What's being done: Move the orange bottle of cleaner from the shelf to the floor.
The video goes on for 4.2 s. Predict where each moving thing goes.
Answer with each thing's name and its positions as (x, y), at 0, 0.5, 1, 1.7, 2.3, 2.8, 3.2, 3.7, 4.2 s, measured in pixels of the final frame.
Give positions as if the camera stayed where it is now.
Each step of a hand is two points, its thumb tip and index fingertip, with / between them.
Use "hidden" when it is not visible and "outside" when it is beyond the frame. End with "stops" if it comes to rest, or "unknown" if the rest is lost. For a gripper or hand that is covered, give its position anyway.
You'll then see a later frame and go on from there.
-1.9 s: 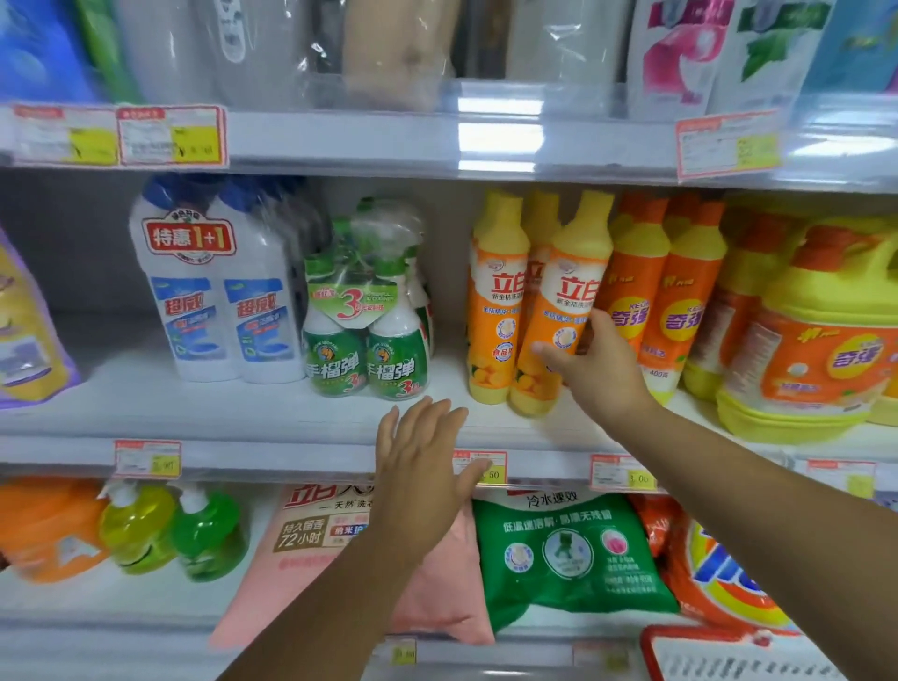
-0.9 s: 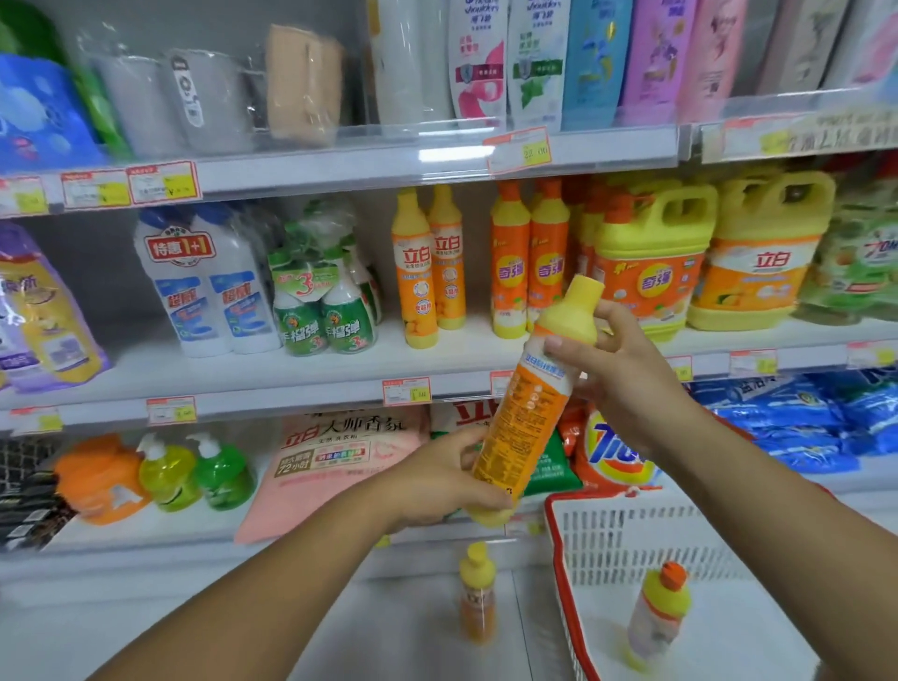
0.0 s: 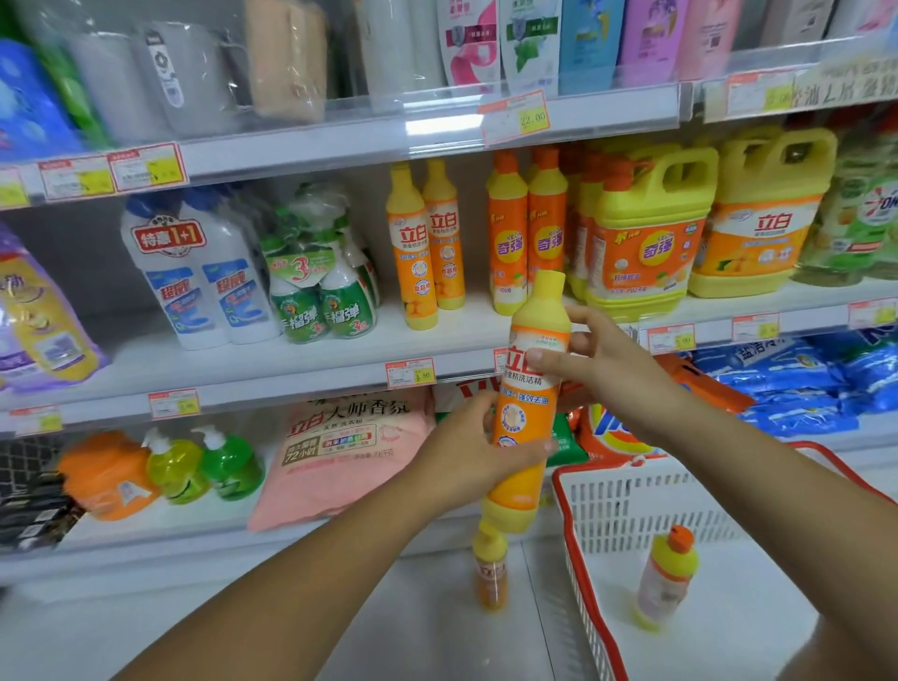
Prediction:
orange dish soap bottle with yellow cap: (528, 402) (448, 514) (454, 589) stops
orange dish soap bottle with yellow cap: (411, 247) (411, 247) (411, 247) (411, 247) (411, 247) (410, 253) (465, 319) (539, 388) (536, 394)
left hand: (558, 443)/(529, 398) (476, 541)/(452, 497) (478, 624)/(455, 589) (445, 560)/(436, 492) (405, 366)/(384, 325) (409, 348)/(376, 301) (494, 421)/(471, 348) (533, 485)/(535, 422) (556, 468)/(542, 409)
right hand: (524, 353)/(542, 312) (532, 491)/(530, 461) (560, 554)/(559, 505) (544, 515)/(549, 479) (403, 293)/(430, 260) (397, 286)/(417, 256) (461, 328)/(479, 276) (538, 358)/(550, 304) (535, 368)/(545, 324)

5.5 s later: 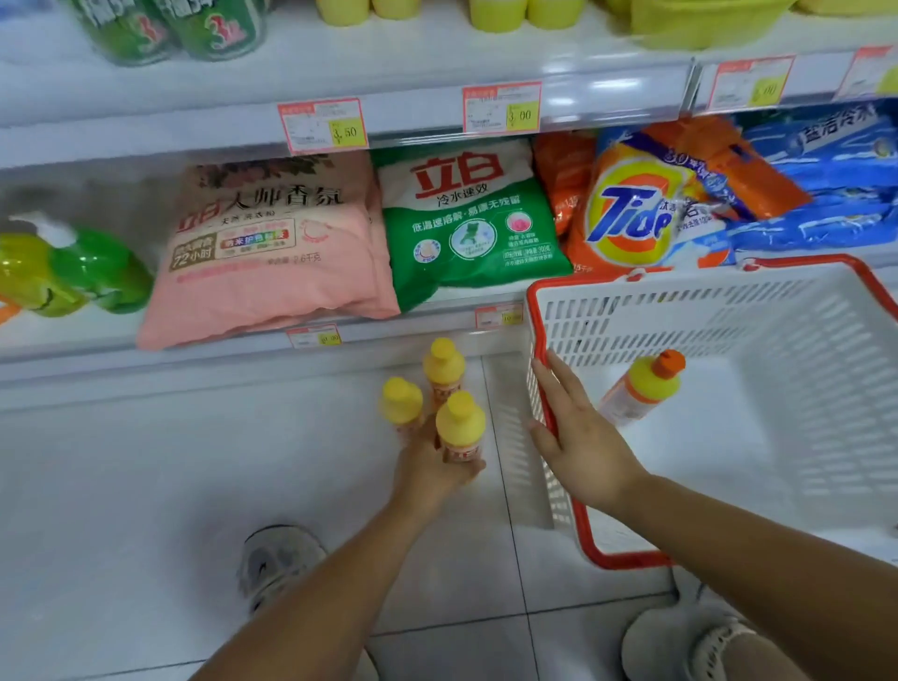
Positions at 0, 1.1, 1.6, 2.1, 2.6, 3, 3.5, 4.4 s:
orange dish soap bottle with yellow cap: (460, 433) (448, 452) stops
orange dish soap bottle with yellow cap: (396, 8) (396, 8) (396, 8) outside outside (475, 60) (493, 119) (326, 299)
left hand: (487, 463)/(463, 417) (361, 144)/(350, 81) (338, 102)/(310, 45) (334, 76)/outside (454, 201)/(414, 68) (495, 267)/(479, 140) (499, 211)/(485, 107) (376, 320)/(338, 241)
right hand: (529, 417)/(535, 354) (500, 206)/(496, 170) outside outside outside outside (515, 23)/outside (467, 261)/(457, 245)

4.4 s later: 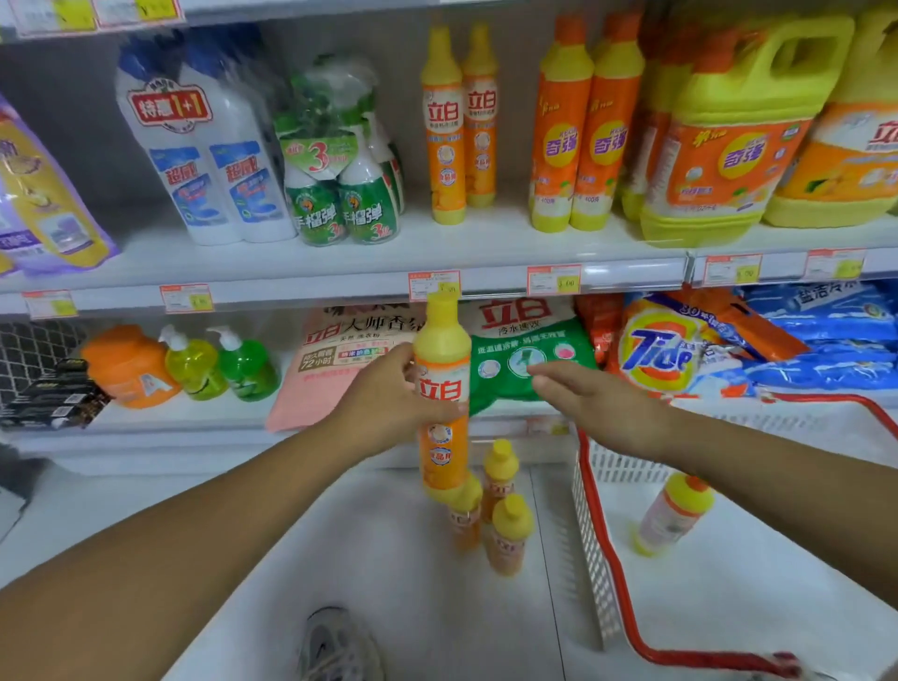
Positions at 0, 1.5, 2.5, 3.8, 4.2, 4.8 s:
orange dish soap bottle with yellow cap: (442, 397) (464, 507) stops
orange dish soap bottle with yellow cap: (443, 126) (443, 126) (447, 140) (634, 274) (615, 288) (588, 338)
left hand: (470, 414)/(446, 361) (406, 352)/(401, 328) (426, 265)/(411, 235) (615, 402)/(584, 315) (605, 387)/(589, 313) (611, 368)/(588, 312)
right hand: (533, 379)/(523, 368) (530, 394)/(542, 350) (436, 161)/(465, 126) (633, 240)/(644, 193) (630, 253)/(656, 174) (608, 290)/(619, 216)

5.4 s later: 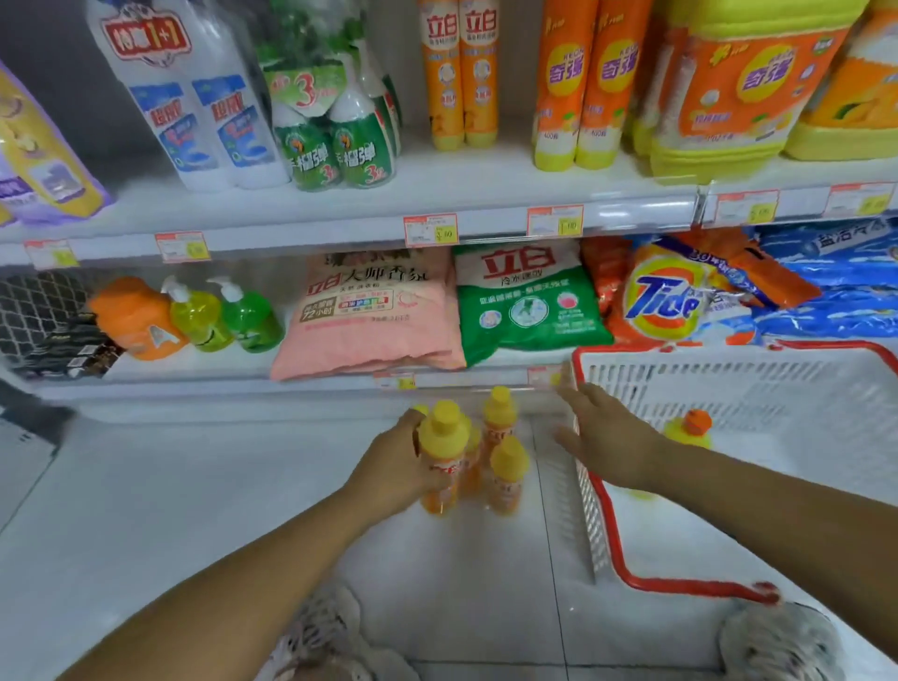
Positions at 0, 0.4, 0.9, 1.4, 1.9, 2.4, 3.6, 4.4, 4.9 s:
orange dish soap bottle with yellow cap: (442, 456) (446, 479) (436, 467) stops
orange dish soap bottle with yellow cap: (480, 70) (480, 70) (480, 70) (480, 70) (480, 70) (468, 68) (499, 164) (491, 179) (471, 123)
left hand: (454, 479)/(439, 436) (471, 507)/(450, 470) (431, 510)/(434, 461) (442, 211)/(427, 166) (444, 217)/(436, 195) (435, 181)/(408, 135) (499, 321)/(477, 232) (475, 310)/(477, 253) (457, 261)/(453, 188)
right hand: (552, 426)/(560, 380) (562, 452)/(577, 403) (563, 455)/(579, 407) (510, 185)/(503, 159) (454, 95)/(516, 44) (441, 98)/(460, 93) (451, 174)/(508, 115) (466, 199)/(508, 166) (433, 188)/(479, 131)

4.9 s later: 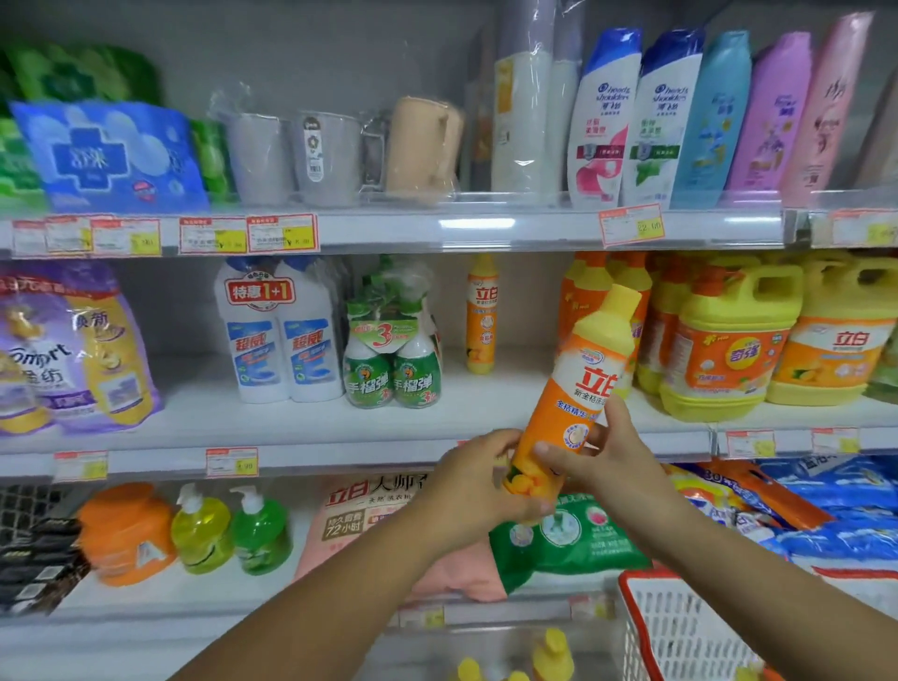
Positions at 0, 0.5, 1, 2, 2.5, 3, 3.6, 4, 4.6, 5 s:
orange dish soap bottle with yellow cap: (572, 400) (514, 333) (525, 308) (514, 301) stops
orange dish soap bottle with yellow cap: (483, 312) (483, 312) (483, 312) (483, 312) (481, 312) (497, 341) (580, 434) (622, 444) (620, 433) (586, 437)
left hand: (556, 509)/(537, 435) (464, 434)/(454, 410) (460, 436)/(451, 421) (438, 424)/(426, 415) (437, 425)/(425, 414) (460, 418)/(440, 363) (585, 570)/(551, 481) (613, 563)/(593, 477) (606, 544)/(560, 474) (591, 544)/(573, 486)
right hand: (533, 443)/(563, 395) (495, 372)/(515, 338) (510, 343)/(534, 324) (468, 343)/(490, 330) (453, 348)/(486, 331) (461, 365)/(488, 347) (583, 418)/(592, 377) (596, 448)/(604, 407) (596, 452)/(595, 417) (582, 470)/(578, 418)

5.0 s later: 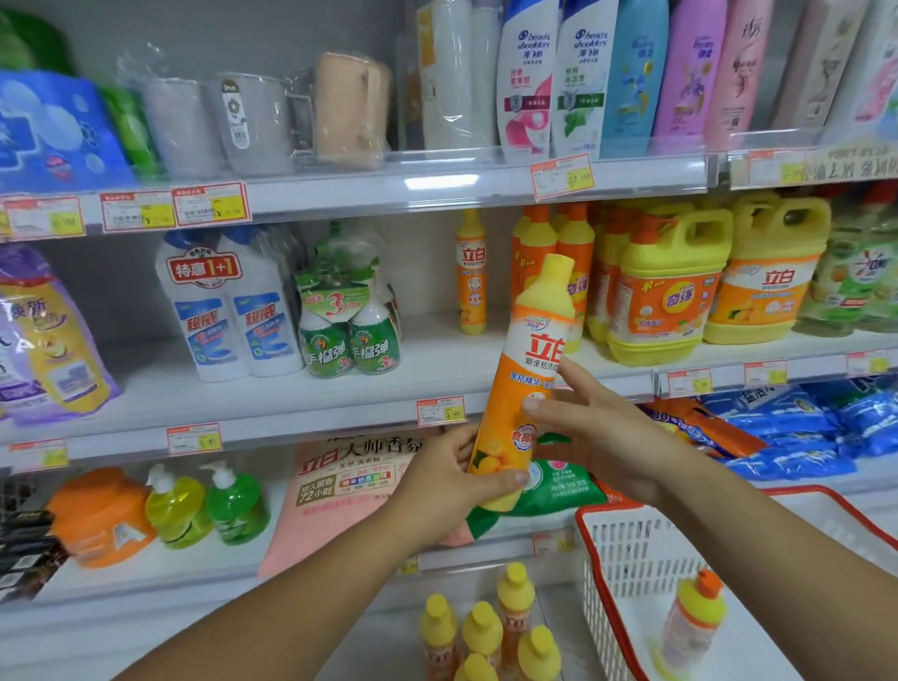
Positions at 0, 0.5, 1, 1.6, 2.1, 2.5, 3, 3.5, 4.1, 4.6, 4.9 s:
orange dish soap bottle with yellow cap: (539, 656) (539, 656) (539, 656) (539, 656) (539, 656) (539, 656) (539, 656) (529, 662) (526, 470) (422, 289) (421, 290)
orange dish soap bottle with yellow cap: (476, 670) (476, 670) (476, 670) (476, 670) (476, 670) (476, 670) (476, 670) (472, 678) (419, 481) (343, 359) (348, 354)
orange dish soap bottle with yellow cap: (523, 383) (520, 324) (461, 288) (450, 280) (448, 272) (444, 283) stops
left hand: (528, 479)/(514, 430) (440, 399)/(415, 348) (416, 401)/(404, 386) (417, 400)/(405, 385) (418, 403)/(404, 386) (404, 420)/(398, 388) outside/(461, 655) outside/(481, 674) (456, 468)/(444, 435) (380, 345)/(371, 334) (387, 340)/(381, 329)
right hand: (512, 411)/(514, 366) (483, 369)/(503, 330) (436, 321)/(464, 292) (436, 324)/(458, 297) (433, 312)/(456, 289) (453, 320)/(466, 307) (570, 613)/(563, 578) outside/(532, 657) (538, 447)/(548, 428) (441, 283)/(458, 262) (434, 275)/(458, 257)

